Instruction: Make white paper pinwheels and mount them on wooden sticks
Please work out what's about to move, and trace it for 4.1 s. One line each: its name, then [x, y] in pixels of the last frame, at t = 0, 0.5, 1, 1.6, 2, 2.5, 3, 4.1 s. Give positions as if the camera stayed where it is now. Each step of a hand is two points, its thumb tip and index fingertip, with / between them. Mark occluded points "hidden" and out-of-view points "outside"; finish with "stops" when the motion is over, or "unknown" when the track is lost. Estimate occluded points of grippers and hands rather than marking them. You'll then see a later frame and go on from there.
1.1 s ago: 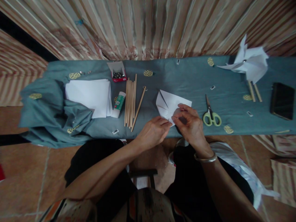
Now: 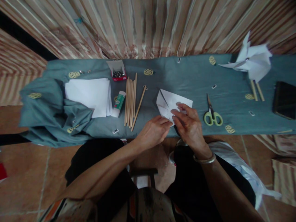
white folded paper pinwheel: [172, 107] [172, 107] [172, 107] [172, 108] [172, 109] [173, 111] [176, 111] [174, 114]
left hand: [169, 129]/[172, 127] [169, 128]/[172, 127] [169, 128]/[172, 127] [169, 131]/[170, 127] [167, 130]/[169, 127] [168, 130]/[171, 125] [157, 117]/[164, 114] [172, 133]/[170, 127]
right hand: [175, 117]/[170, 112] [175, 117]/[169, 112] [174, 119]/[167, 113] [173, 124]/[166, 114] [175, 121]/[168, 114] [185, 104]/[185, 96] [190, 112]/[188, 107] [191, 124]/[186, 122]

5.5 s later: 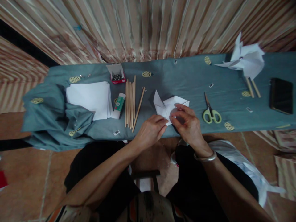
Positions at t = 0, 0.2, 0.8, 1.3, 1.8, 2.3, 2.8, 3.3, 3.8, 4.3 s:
left hand: [166, 127]/[169, 124] [166, 127]/[169, 124] [165, 126]/[169, 124] [166, 126]/[168, 124] [165, 126]/[168, 124] [166, 126]/[169, 124] [165, 128]/[168, 125] [165, 128]/[168, 124] [163, 127]/[169, 120] [157, 114]/[164, 111]
right hand: [171, 117]/[170, 116] [171, 117]/[170, 116] [171, 117]/[170, 116] [171, 118]/[167, 113] [171, 119]/[165, 113] [170, 122]/[164, 113] [170, 122]/[164, 114] [173, 120]/[165, 113] [184, 107]/[187, 97] [186, 115]/[188, 105]

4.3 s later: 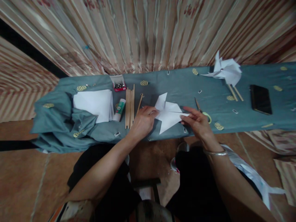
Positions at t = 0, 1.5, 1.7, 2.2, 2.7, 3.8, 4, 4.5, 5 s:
left hand: [154, 116]/[160, 114] [167, 137]/[170, 132] [168, 136]/[174, 130] [167, 134]/[172, 129] stops
right hand: [180, 116]/[182, 108] [179, 125]/[175, 124] [177, 122]/[173, 121] [173, 119]/[172, 120] [172, 119]/[171, 120] [171, 118]/[170, 119] [171, 118]/[170, 119] [171, 118]/[169, 119] [172, 122]/[168, 118]

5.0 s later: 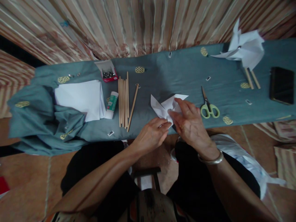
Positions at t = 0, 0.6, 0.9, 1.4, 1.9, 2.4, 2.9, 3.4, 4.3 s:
white folded paper pinwheel: [167, 109] [167, 110] [167, 111] [167, 110] [168, 110] [171, 108] [161, 111] [158, 110] [167, 107]
left hand: [167, 131]/[172, 126] [162, 120]/[164, 114] [154, 113]/[154, 109] [158, 105]/[166, 107] [170, 111]/[169, 107] [171, 116]/[173, 107] [169, 119]/[161, 110] [162, 116]/[156, 109] [171, 115]/[161, 108]
right hand: [173, 118]/[169, 113] [172, 119]/[168, 117] [171, 117]/[169, 116] [171, 115]/[169, 115] [169, 124]/[167, 113] [172, 128]/[171, 109] [164, 134]/[162, 114] [158, 137]/[159, 117] [173, 120]/[174, 121]

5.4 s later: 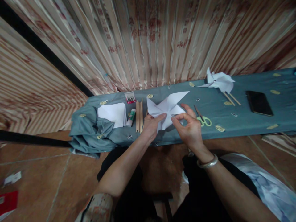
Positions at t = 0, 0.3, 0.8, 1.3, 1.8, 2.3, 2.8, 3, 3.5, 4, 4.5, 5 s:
white folded paper pinwheel: [167, 112] [167, 112] [167, 112] [166, 112] [171, 119] [171, 121] [172, 120] stops
left hand: [169, 114]/[165, 113] [169, 114]/[165, 113] [169, 113]/[164, 112] [165, 114]/[161, 112] [171, 121]/[167, 118] [172, 122]/[168, 119] [171, 122]/[168, 122] [171, 121]/[167, 123] [170, 121]/[171, 122] [170, 121]/[167, 123] [169, 121]/[167, 122] [173, 124]/[170, 124]
right hand: [173, 118]/[174, 121] [173, 118]/[174, 121] [172, 119]/[173, 121] [181, 115]/[184, 112] [172, 122]/[173, 121] [170, 124]/[172, 121] [172, 125]/[174, 121] [172, 125]/[173, 121] [173, 124]/[174, 120] [174, 124]/[174, 121] [172, 124]/[173, 121] [171, 125]/[172, 121]

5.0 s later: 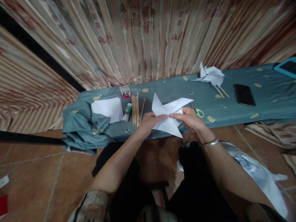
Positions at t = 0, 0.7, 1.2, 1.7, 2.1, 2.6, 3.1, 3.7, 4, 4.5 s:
white folded paper pinwheel: [168, 115] [166, 112] [162, 108] [165, 110] [166, 110] [168, 109] [170, 109] [170, 110] [170, 110] [153, 103]
left hand: [169, 116]/[166, 116] [165, 111]/[162, 111] [160, 108]/[159, 108] [165, 110]/[163, 110] [166, 111]/[164, 110] [168, 110]/[165, 110] [171, 111]/[168, 111] [171, 111]/[168, 111] [171, 112]/[168, 112] [154, 104]/[150, 104]
right hand: [168, 116]/[168, 113] [173, 110]/[172, 111] [176, 123]/[170, 119] [177, 123]/[172, 122] [177, 126]/[172, 125] [174, 117]/[174, 119] [175, 114]/[176, 118] [175, 115]/[176, 118] [174, 115]/[175, 119] [181, 112]/[181, 113]

